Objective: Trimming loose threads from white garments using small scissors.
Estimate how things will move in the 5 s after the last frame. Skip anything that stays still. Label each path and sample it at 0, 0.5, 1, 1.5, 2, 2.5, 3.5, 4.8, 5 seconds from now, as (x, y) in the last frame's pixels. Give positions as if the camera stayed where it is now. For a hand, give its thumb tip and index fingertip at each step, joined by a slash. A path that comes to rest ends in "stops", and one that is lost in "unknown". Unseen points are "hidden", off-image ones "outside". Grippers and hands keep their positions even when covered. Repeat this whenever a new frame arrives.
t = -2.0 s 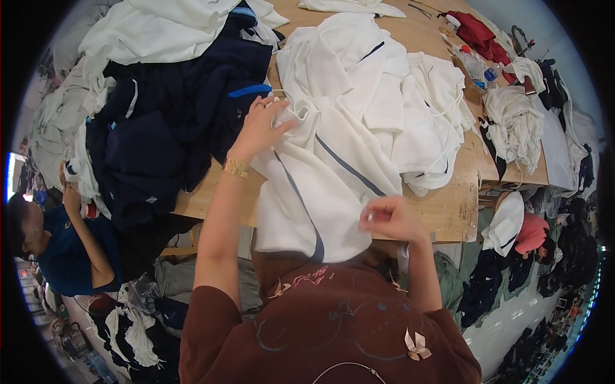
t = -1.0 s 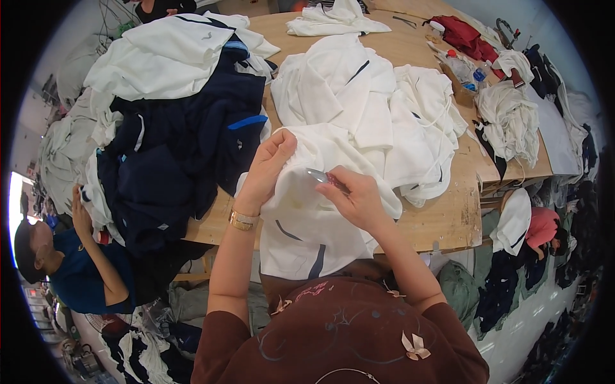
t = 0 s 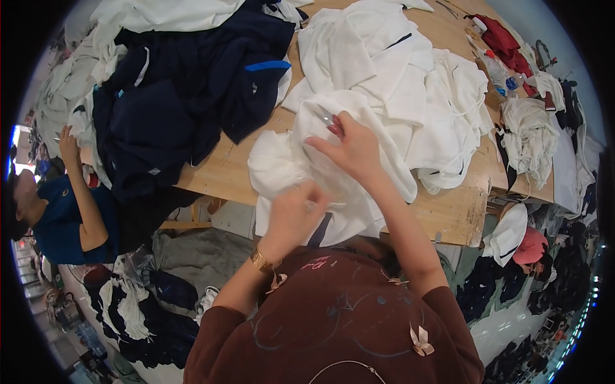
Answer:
white drawstring pants with gray stripes: (322, 178) (341, 166) (356, 163) (362, 162) (360, 160) (346, 157) (333, 178) (356, 160) (350, 157)
small red-handled thread snips: (332, 123) (446, 128) (441, 149) (403, 164) (407, 163) (440, 158) (402, 171) (460, 168) (440, 165)
left hand: (332, 203)/(322, 196) (299, 161)/(284, 146) (386, 146)/(384, 161) (380, 132)/(381, 152) (380, 135)/(384, 156) (393, 194)/(380, 194) (299, 146)/(289, 135) (290, 148)/(307, 143) (291, 142)/(320, 128)
right hand: (311, 140)/(338, 131) (415, 123)/(426, 136) (422, 143)/(429, 161) (397, 167)/(404, 175) (395, 163)/(405, 169) (433, 162)/(425, 172) (397, 175)/(404, 174) (447, 166)/(449, 168) (427, 160)/(432, 172)

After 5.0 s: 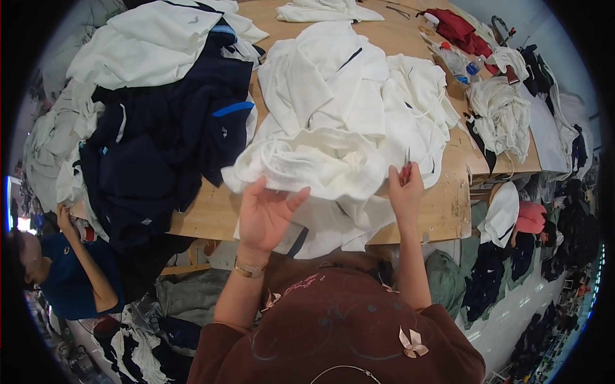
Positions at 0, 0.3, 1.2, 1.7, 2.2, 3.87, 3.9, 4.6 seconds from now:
white drawstring pants with gray stripes: (312, 182) (311, 182) (311, 188) (310, 187) (311, 186) (309, 189) (309, 190) (307, 198)
small red-handled thread snips: (406, 168) (366, 193) (349, 205) (338, 201) (347, 201) (373, 170) (373, 170) (359, 158)
left hand: (257, 180)/(280, 162) (295, 184)/(308, 168) (304, 185)/(322, 185) (313, 197)/(321, 198) (325, 196)/(336, 204) (286, 182)/(311, 166) (285, 183)/(312, 166) (285, 210)/(278, 220)
right hand: (393, 167)/(400, 177) (347, 182)/(347, 172) (338, 195)/(337, 186) (337, 193)/(337, 174) (336, 193)/(338, 182) (351, 183)/(360, 179) (353, 181)/(360, 178) (340, 157)/(352, 149)

